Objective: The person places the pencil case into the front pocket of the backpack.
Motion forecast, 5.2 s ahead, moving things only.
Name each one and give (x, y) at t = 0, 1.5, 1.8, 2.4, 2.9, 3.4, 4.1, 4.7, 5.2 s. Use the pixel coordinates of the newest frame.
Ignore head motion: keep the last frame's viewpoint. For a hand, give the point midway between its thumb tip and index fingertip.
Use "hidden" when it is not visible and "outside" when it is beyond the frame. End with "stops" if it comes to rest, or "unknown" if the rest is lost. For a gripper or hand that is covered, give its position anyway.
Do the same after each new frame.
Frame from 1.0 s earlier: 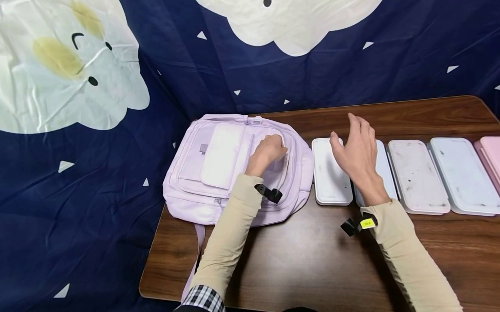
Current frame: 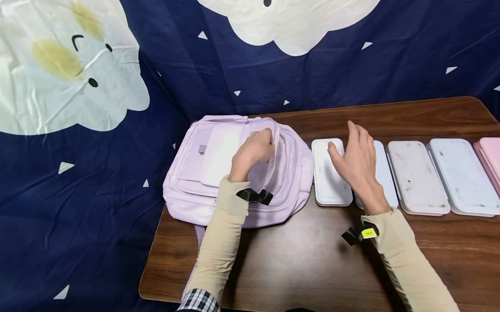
white pencil case: (332, 172) (332, 172) (331, 171) (330, 169) (332, 160) (321, 142) (292, 148) (270, 157) (267, 151)
left hand: (263, 146) (223, 118) stops
right hand: (335, 131) (324, 173) (322, 182) (324, 185) (335, 174) (328, 156) (305, 159) (280, 166) (278, 158)

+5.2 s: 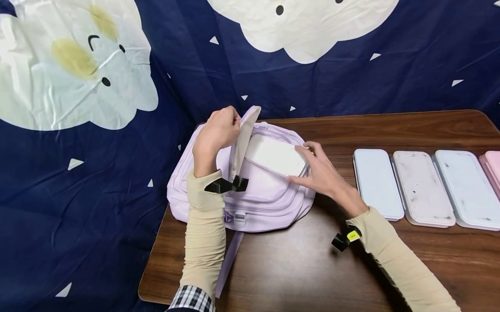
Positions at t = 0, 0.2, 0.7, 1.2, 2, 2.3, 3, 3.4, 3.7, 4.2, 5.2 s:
white pencil case: (276, 156) (275, 154) (264, 153) (259, 152) (251, 154) stops
right hand: (286, 163) (289, 159) (274, 154) (267, 150) (258, 155) (263, 151) (289, 146) (297, 147) (304, 148) (314, 153) (347, 160)

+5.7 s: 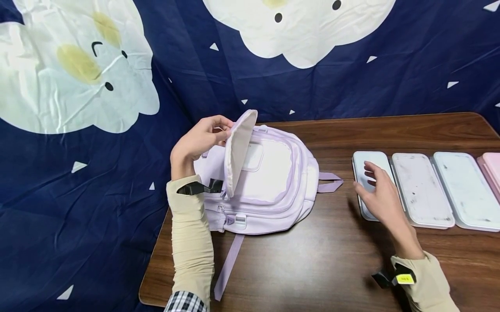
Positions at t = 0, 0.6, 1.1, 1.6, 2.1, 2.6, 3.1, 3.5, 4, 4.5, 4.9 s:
pale blue pencil case: (377, 185) (377, 185) (377, 186) (372, 185) (373, 185) (373, 184) (371, 178) (367, 170) (358, 162) (345, 161) (331, 161)
right hand: (356, 173) (366, 186) (374, 196) (371, 202) (370, 206) (374, 205) (379, 197) (379, 189) (372, 183) (361, 183) (349, 182)

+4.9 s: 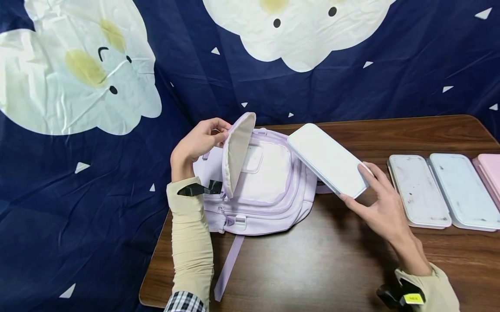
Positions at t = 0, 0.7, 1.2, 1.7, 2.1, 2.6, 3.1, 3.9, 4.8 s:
pale blue pencil case: (328, 161) (300, 170) (280, 185) (270, 193) (263, 190) (258, 186) (254, 183) (252, 183) (246, 182)
right hand: (346, 182) (317, 188) (298, 198) (285, 202) (276, 195) (268, 189) (259, 185) (264, 179) (255, 180)

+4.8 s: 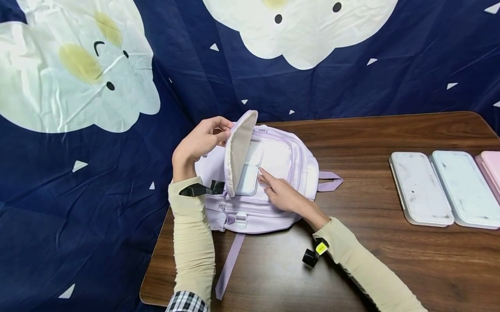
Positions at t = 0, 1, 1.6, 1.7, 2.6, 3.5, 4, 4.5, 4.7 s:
right hand: (256, 178) (273, 166) (299, 158) (303, 157) (345, 166) (391, 174) (413, 183) (429, 192) (433, 197)

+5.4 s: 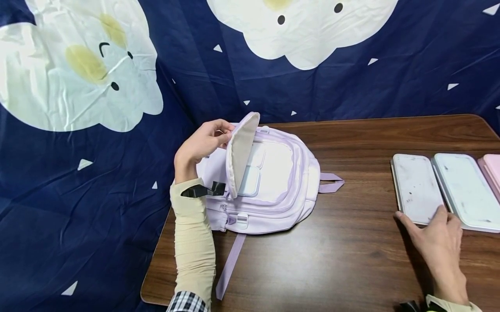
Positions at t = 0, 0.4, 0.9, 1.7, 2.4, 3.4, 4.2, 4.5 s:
scuffed pale pink pencil case: (419, 190) (419, 189) (419, 189) (422, 173) (415, 164) (381, 148) (337, 149) (320, 151)
right hand: (418, 212) (416, 216) (424, 211) (433, 195) (429, 185) (396, 166) (352, 163) (335, 164)

